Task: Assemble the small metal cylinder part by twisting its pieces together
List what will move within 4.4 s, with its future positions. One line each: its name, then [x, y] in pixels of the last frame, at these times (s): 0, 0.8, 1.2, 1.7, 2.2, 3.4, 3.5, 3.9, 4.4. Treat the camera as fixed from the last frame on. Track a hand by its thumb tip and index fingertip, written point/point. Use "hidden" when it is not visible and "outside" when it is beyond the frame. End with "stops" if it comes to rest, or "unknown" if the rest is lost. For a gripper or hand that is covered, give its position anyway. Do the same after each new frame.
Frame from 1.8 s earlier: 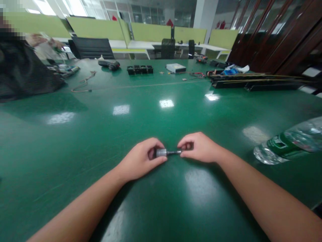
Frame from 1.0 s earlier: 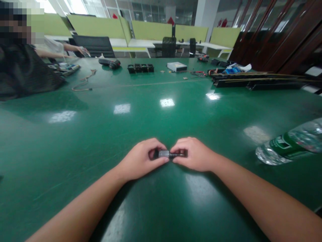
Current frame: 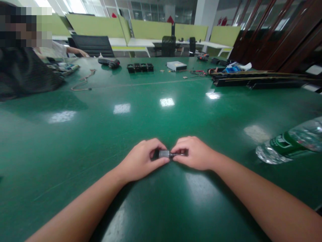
small dark coil spring: [175, 155] [175, 154] [176, 153] [180, 151] [187, 144] [174, 153] stops
right hand: [175, 159]/[172, 157] [176, 158]/[173, 157] [177, 157]/[174, 156] [181, 154]/[178, 153] [188, 148]/[185, 146] [174, 158]/[170, 154] [174, 158]/[170, 155] [175, 158]/[172, 156] [177, 158]/[173, 155]

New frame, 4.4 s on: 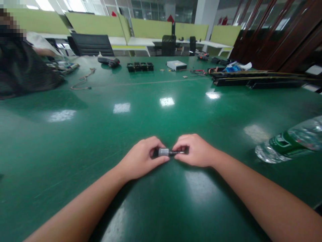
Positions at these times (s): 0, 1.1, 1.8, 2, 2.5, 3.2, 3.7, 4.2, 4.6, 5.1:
small dark coil spring: [175, 153] [178, 151] [188, 145] [186, 146] [174, 152] [175, 152] [175, 152] [175, 152] [176, 151] [178, 150]
right hand: [178, 157]/[173, 154] [181, 154]/[178, 152] [188, 149]/[185, 146] [186, 150]/[183, 148] [173, 156]/[170, 152] [175, 156]/[171, 154] [177, 156]/[173, 154] [179, 156]/[174, 154] [178, 156]/[175, 153] [180, 154]/[177, 151]

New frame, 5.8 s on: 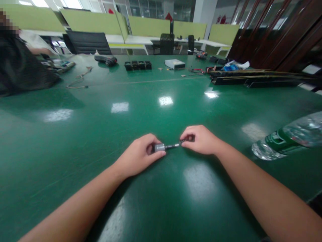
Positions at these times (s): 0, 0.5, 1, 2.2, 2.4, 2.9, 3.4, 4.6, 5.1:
small dark coil spring: [184, 141] [180, 145] [172, 150] [173, 150] [173, 150] [174, 150] [176, 149] [177, 146] [172, 150]
right hand: [183, 145]/[181, 143] [178, 150]/[176, 147] [171, 154]/[169, 151] [174, 154]/[171, 152] [175, 154]/[171, 152] [175, 155]/[173, 151] [177, 153]/[175, 150] [175, 151]/[174, 148] [172, 154]/[170, 152]

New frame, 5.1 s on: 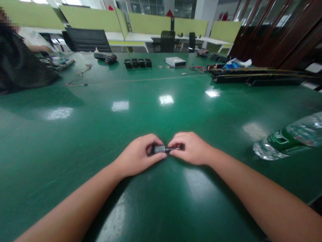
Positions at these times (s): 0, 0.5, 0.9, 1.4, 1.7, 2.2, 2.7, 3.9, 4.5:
small dark coil spring: [171, 149] [172, 151] [171, 150] [171, 150] [172, 150] [173, 149] [177, 147] [170, 150] [171, 150]
right hand: [171, 153]/[169, 151] [171, 155]/[168, 152] [170, 155]/[168, 152] [172, 154]/[169, 152] [173, 154]/[170, 152] [175, 153]/[172, 151] [179, 151]/[176, 149] [171, 155]/[168, 151] [171, 154]/[167, 151]

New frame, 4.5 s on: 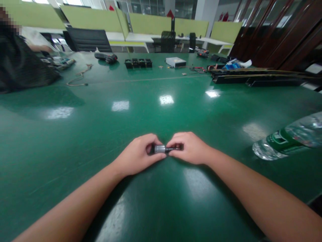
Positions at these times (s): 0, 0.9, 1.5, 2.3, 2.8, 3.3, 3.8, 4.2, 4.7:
small dark coil spring: [171, 149] [172, 149] [175, 149] [185, 143] [171, 149] stops
right hand: [171, 153]/[167, 151] [175, 152]/[170, 151] [177, 152]/[172, 151] [185, 149]/[181, 146] [171, 153]/[168, 149] [170, 156]/[168, 152] [171, 155]/[168, 152] [171, 155]/[168, 153] [173, 154]/[170, 152]

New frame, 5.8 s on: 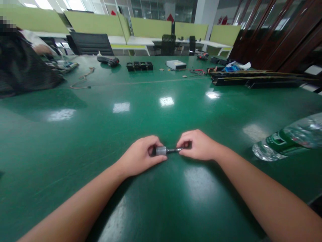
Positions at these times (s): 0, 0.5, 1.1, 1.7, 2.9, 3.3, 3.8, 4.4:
small dark coil spring: [180, 149] [186, 144] [172, 150] [172, 151] [174, 151] [175, 151] [178, 149] [187, 142]
right hand: [182, 152]/[178, 151] [187, 148]/[184, 146] [171, 154]/[169, 151] [171, 155]/[169, 153] [176, 154]/[172, 153] [177, 154]/[174, 152] [180, 153]/[177, 151] [188, 147]/[185, 144]

